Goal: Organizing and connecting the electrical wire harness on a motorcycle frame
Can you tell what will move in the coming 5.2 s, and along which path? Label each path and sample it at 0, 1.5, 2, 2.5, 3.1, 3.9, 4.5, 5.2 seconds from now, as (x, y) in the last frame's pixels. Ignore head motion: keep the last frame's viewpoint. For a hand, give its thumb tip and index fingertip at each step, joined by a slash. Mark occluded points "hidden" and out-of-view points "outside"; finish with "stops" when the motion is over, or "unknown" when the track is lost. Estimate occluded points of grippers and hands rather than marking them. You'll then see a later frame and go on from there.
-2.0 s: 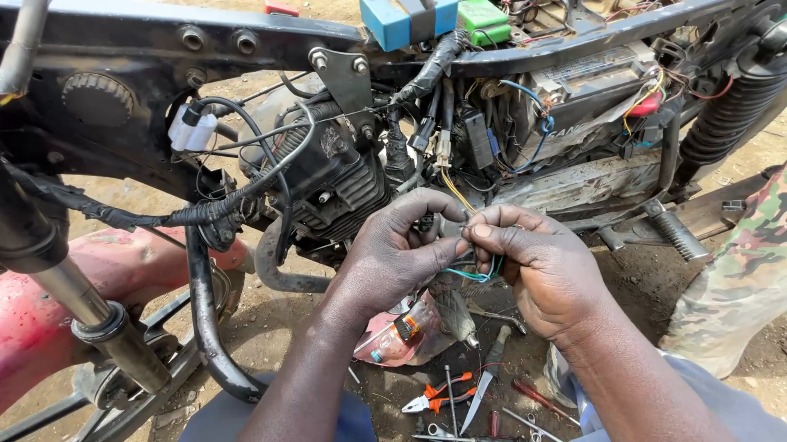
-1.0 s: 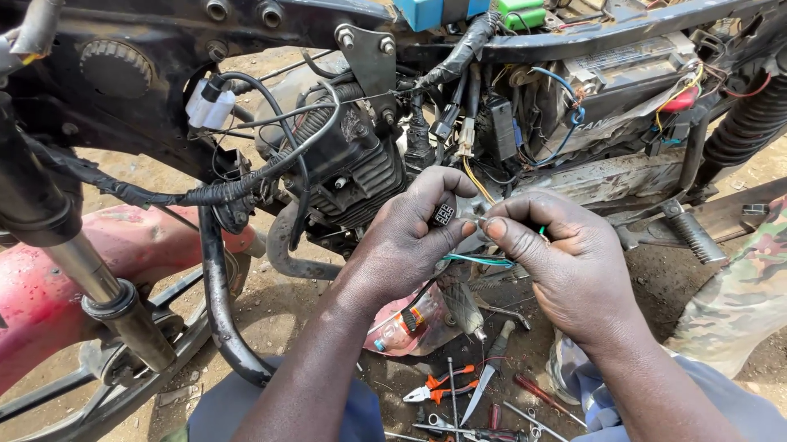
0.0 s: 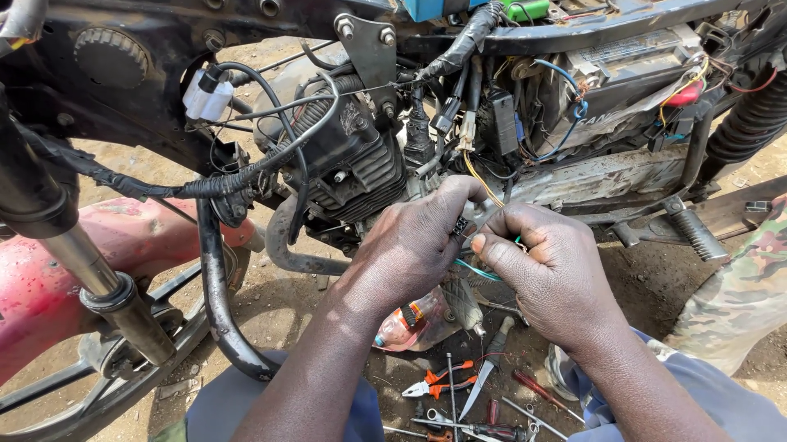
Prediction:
black multi-pin wire connector: (460, 227) (467, 217) (473, 211) hidden hidden hidden hidden hidden
test bulb with green and blue wires: (477, 270) (483, 265) (486, 256) (459, 227) (406, 189) (391, 208) stops
left hand: (465, 239)/(479, 202) (464, 236)/(460, 227) (466, 233)/(489, 204) (459, 199)/(452, 192) (388, 172)/(376, 165) (378, 183)/(379, 180) stops
right hand: (479, 245)/(491, 256) (493, 231)/(477, 220) (498, 224)/(506, 209) (485, 211)/(481, 179) (496, 161)/(503, 170) (418, 230)/(414, 231) stops

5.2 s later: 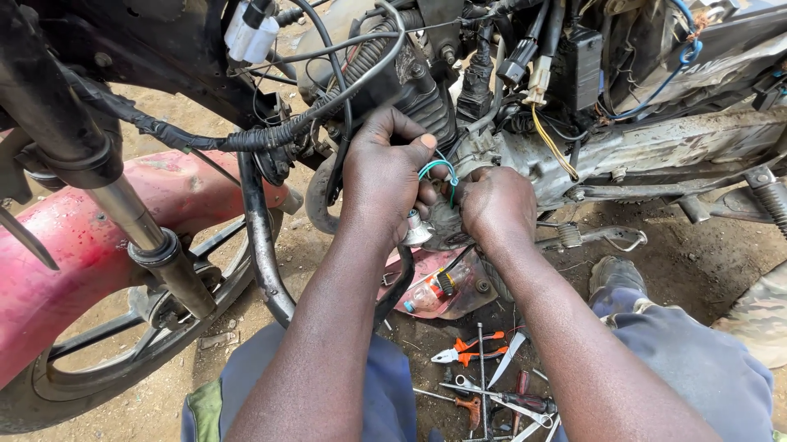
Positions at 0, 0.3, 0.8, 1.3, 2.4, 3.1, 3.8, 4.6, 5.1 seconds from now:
black multi-pin wire connector: hidden hidden hidden hidden (494, 184) (529, 159) (535, 174) stops
test bulb with green and blue wires: (439, 166) (448, 165) (522, 206) (533, 230) (530, 229) (533, 208) (523, 213) stops
left hand: (429, 138)/(429, 133) (437, 137)/(436, 134) (496, 182)/(481, 178) (530, 187)/(538, 189) (539, 204)/(532, 202) (531, 180)/(555, 144) (524, 190)/(541, 164) stops
right hand: (463, 190)/(456, 197) (471, 167)/(473, 159) (667, 119)/(623, 114) (524, 205)/(536, 171) (544, 201)/(544, 207) (578, 170)/(569, 159) (578, 170)/(584, 159) (575, 175)/(572, 165) (566, 176)/(563, 165)

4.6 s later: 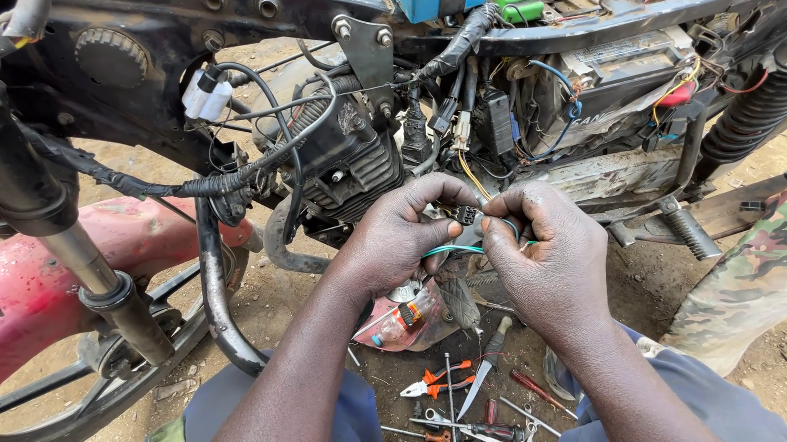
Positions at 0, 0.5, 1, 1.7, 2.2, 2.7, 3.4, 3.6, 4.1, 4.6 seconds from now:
test bulb with green and blue wires: (454, 248) (454, 249) (457, 253) (460, 250) (462, 250) (466, 255) (445, 246) (440, 245) (391, 197) (387, 210)
left hand: (457, 229)/(472, 204) (459, 228)/(474, 204) (458, 234)/(473, 213) (459, 232)/(474, 214) (464, 230)/(474, 205) (463, 229)/(481, 207) (441, 225)/(454, 206) (422, 215)/(440, 194) (374, 183)/(373, 177) (376, 203)/(376, 196)
right hand: (492, 212)/(488, 203) (486, 212)/(483, 204) (484, 215)/(482, 210) (491, 214)/(487, 205) (490, 214)/(481, 203) (490, 226)/(483, 215) (463, 209)/(457, 205) (461, 205)/(442, 196) (432, 197)/(442, 168) (415, 224)/(415, 226)

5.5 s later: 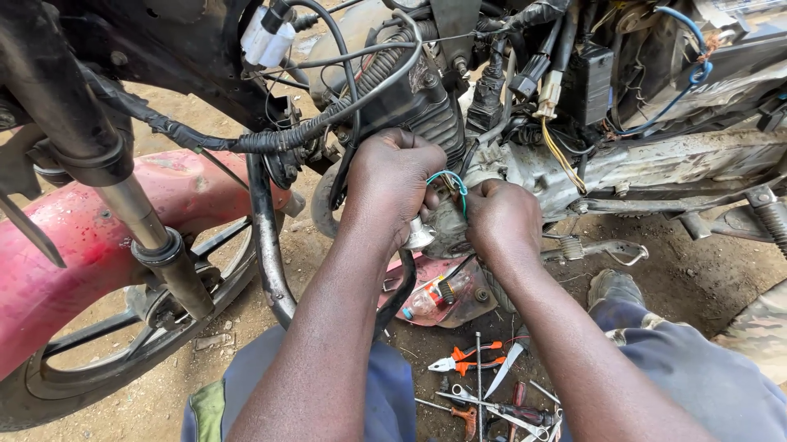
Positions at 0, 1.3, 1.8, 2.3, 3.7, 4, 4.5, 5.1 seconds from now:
black multi-pin wire connector: hidden (521, 203) (519, 200) (517, 196) (520, 176) (547, 178) (555, 193) (557, 200)
test bulb with green and blue wires: (445, 177) (556, 248) (541, 250) (548, 244) (550, 221) (548, 225) (547, 234) (545, 238)
left hand: (437, 168)/(439, 157) (563, 210)/(572, 211) (539, 185)/(539, 185) (571, 208)/(570, 206) (526, 203)/(539, 165) (551, 199)/(571, 166) (549, 214)/(573, 186) (548, 218)/(577, 192)
right hand: (470, 194)/(469, 209) (574, 215)/(569, 215) (630, 224)/(609, 230) (569, 218)/(566, 214) (619, 178)/(608, 196) (606, 189)/(604, 171) (603, 205)/(603, 203) (601, 215)/(599, 206)

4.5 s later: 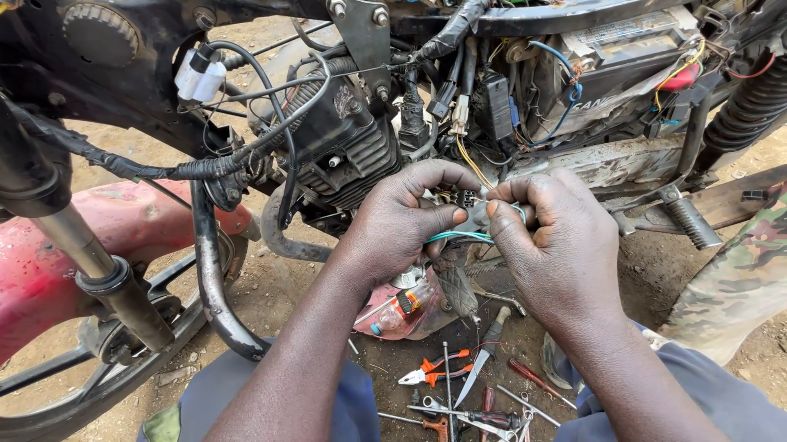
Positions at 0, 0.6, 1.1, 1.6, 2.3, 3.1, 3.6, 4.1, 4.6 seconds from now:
test bulb with green and blue wires: (460, 235) (459, 239) (459, 241) (468, 240) (461, 229) (409, 182) (396, 191) (389, 193) (389, 193)
left hand: (462, 217)/(478, 191) (462, 221)/(481, 197) (463, 225)/(485, 201) (471, 222)/(479, 200) (446, 219)/(473, 204) (389, 166)/(383, 166) (385, 172)/(380, 169) (370, 187)/(377, 179) (372, 182)/(377, 175)
right hand: (500, 206)/(501, 204) (501, 215)/(499, 207) (489, 215)/(487, 208) (492, 212)/(483, 200) (479, 204)/(483, 196) (440, 176)/(441, 168) (442, 174)/(436, 164) (415, 217)/(412, 222) (417, 208)/(410, 219)

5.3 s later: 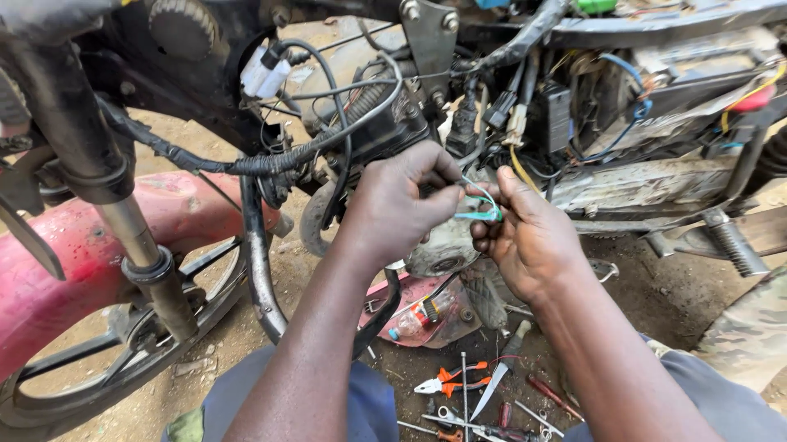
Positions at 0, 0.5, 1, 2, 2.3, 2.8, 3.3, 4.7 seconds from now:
black multi-pin wire connector: hidden (524, 221) (500, 204) (520, 210) (520, 214) stops
test bulb with green and blue wires: (473, 215) (520, 256) (546, 256) (532, 259) (526, 259) (522, 260) stops
left hand: (451, 191)/(460, 181) (521, 229)/(527, 212) (531, 235)/(538, 208) (533, 223)/(548, 205) (544, 228)/(552, 203) (537, 228)/(549, 203) (538, 229)/(550, 203) (532, 231)/(550, 210)
right hand: (499, 169)/(473, 188) (530, 223)/(533, 205) (572, 216)/(565, 207) (558, 220)/(554, 214) (550, 225)/(551, 222) (545, 226)/(544, 220) (548, 228)/(549, 226) (545, 230)/(541, 221)

